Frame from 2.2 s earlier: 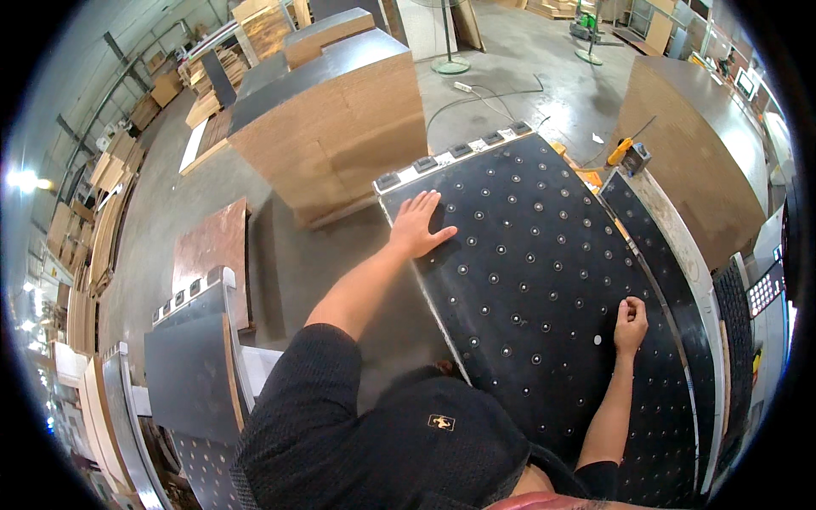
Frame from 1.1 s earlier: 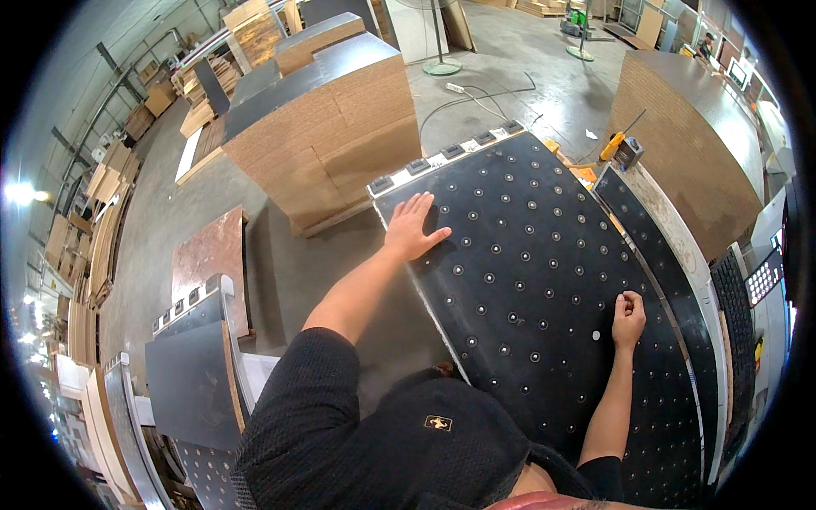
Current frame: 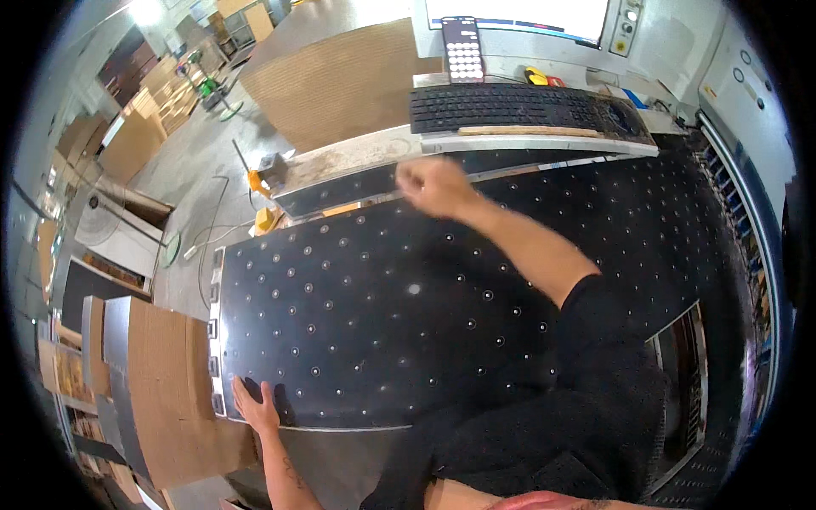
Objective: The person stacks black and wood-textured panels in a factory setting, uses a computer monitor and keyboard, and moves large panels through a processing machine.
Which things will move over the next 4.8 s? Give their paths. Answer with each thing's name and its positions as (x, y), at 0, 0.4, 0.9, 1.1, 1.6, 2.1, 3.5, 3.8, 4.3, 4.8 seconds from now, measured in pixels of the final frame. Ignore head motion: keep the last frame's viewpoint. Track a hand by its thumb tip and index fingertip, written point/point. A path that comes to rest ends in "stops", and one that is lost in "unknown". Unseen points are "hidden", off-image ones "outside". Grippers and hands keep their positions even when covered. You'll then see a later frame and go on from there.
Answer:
left hand: (264, 385)/(235, 379) (263, 384)/(234, 377) (263, 384)/(235, 378) (263, 384)/(234, 377) (264, 384)/(235, 377) (266, 380)/(236, 374) (290, 393)/(248, 375) (286, 391)/(246, 375) (275, 385)/(238, 374) (514, 391)/(500, 348)
right hand: (403, 178)/(404, 170) (463, 83)/(458, 66) (402, 164)/(406, 157) (386, 273)/(386, 267) (384, 277)/(386, 270) (386, 266)/(389, 261) (406, 376)/(414, 345) (398, 379)/(417, 347) (426, 391)/(442, 359) (532, 371)/(545, 351)

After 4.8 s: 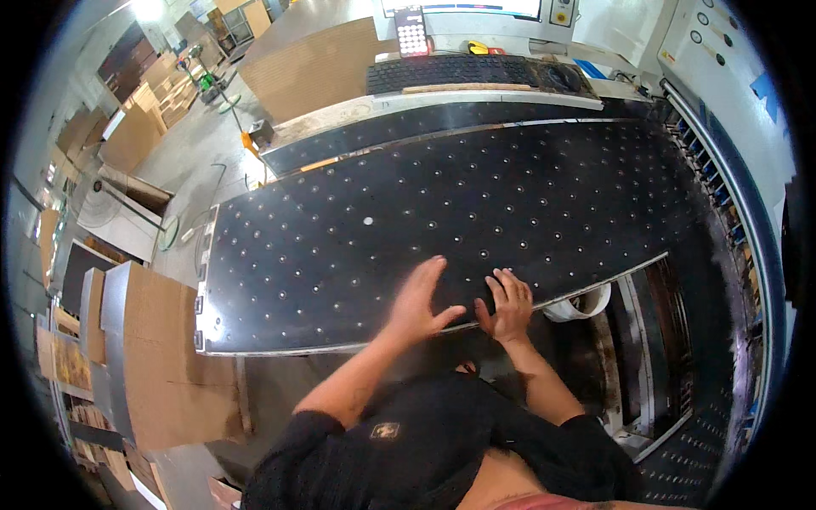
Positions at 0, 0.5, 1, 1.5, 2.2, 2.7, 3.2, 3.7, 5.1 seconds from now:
left hand: (457, 309)/(439, 263) (512, 315)/(516, 271) (517, 359)/(549, 334) (496, 471)/(532, 470) outside (512, 506)/(552, 504) (528, 505)/(566, 503) outside outside
right hand: (481, 300)/(492, 278) (486, 302)/(494, 281) (611, 447)/(629, 453) outside outside outside outside outside (218, 504)/(218, 498)

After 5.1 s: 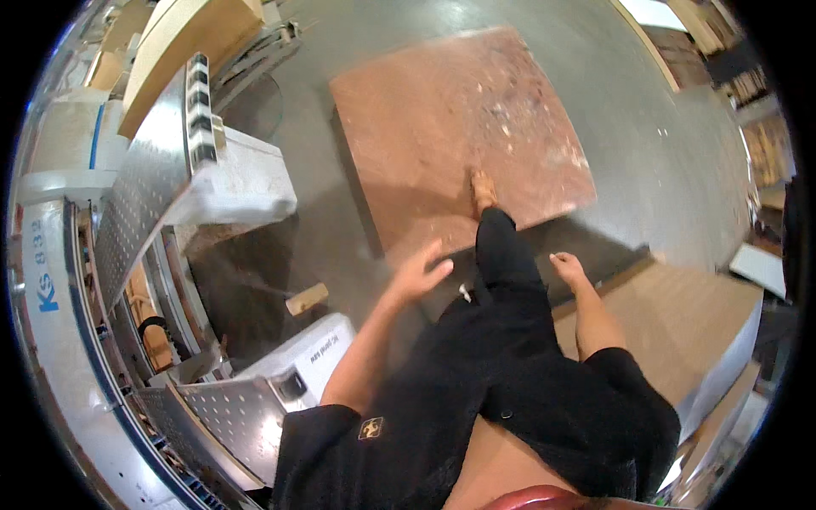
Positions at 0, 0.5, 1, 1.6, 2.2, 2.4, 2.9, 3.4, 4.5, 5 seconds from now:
left hand: (446, 267)/(432, 245) (336, 193)/(323, 207) (289, 90)/(285, 107) (222, 26)/(217, 39) (158, 86)/(156, 98) (145, 98)/(143, 109) (111, 152)/(116, 160) (89, 208)/(93, 215) stops
right hand: (551, 257)/(553, 261) (489, 44)/(492, 49) (450, 25)/(461, 30) outside (186, 16)/(191, 13) (194, 15)/(199, 10) (164, 28)/(168, 30) (130, 73)/(134, 74) (123, 107)/(128, 108) (119, 114)/(126, 113)

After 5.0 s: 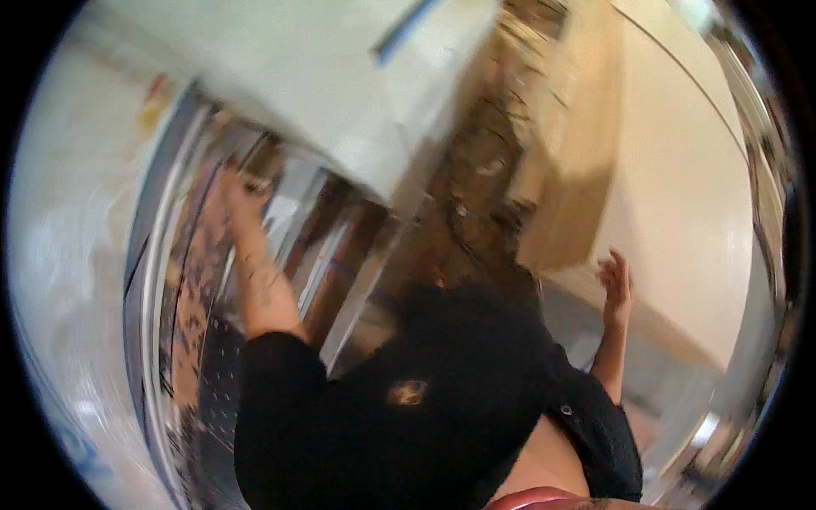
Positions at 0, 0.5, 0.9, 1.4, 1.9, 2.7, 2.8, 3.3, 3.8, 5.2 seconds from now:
small white block of board offcuts: (260, 166) (362, 237) (511, 203) (529, 180) (527, 184) hidden hidden hidden hidden hidden
left hand: (230, 168)/(240, 167) (344, 244)/(347, 239) (501, 206)/(492, 196) (523, 183)/(511, 173) (521, 185)/(516, 181) (643, 173)/(633, 147) (681, 222)/(680, 195) (715, 345)/(723, 332) (696, 428)/(700, 427) (606, 508)/(606, 502)
right hand: (626, 263)/(613, 249) (669, 282)/(663, 270) (625, 247)/(645, 241) (617, 258)/(640, 245) (613, 258)/(639, 246) (651, 285)/(656, 277) (662, 334)/(664, 328) outside outside outside

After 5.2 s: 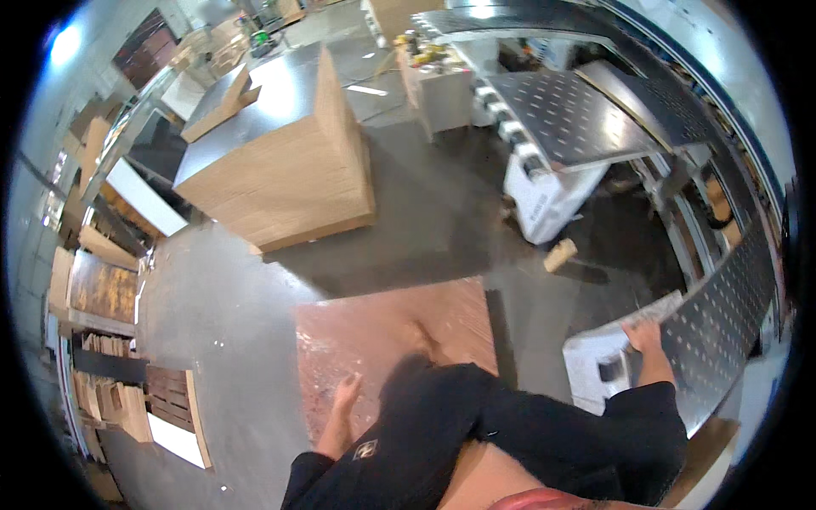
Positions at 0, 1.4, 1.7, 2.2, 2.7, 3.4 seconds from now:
black laminated panel: (641, 102) (641, 102) (641, 102) (631, 103) (633, 99) (645, 85)
left hand: (356, 378)/(350, 379) (419, 69)/(419, 72) (468, 44)/(473, 46) (533, 46)/(536, 52) (603, 66)/(605, 75) (617, 58)/(619, 61)
right hand: (617, 326)/(629, 329) (576, 95)/(595, 103) (588, 108)/(608, 122) (603, 90)/(615, 104) (617, 95)/(636, 100) (630, 86)/(646, 83)

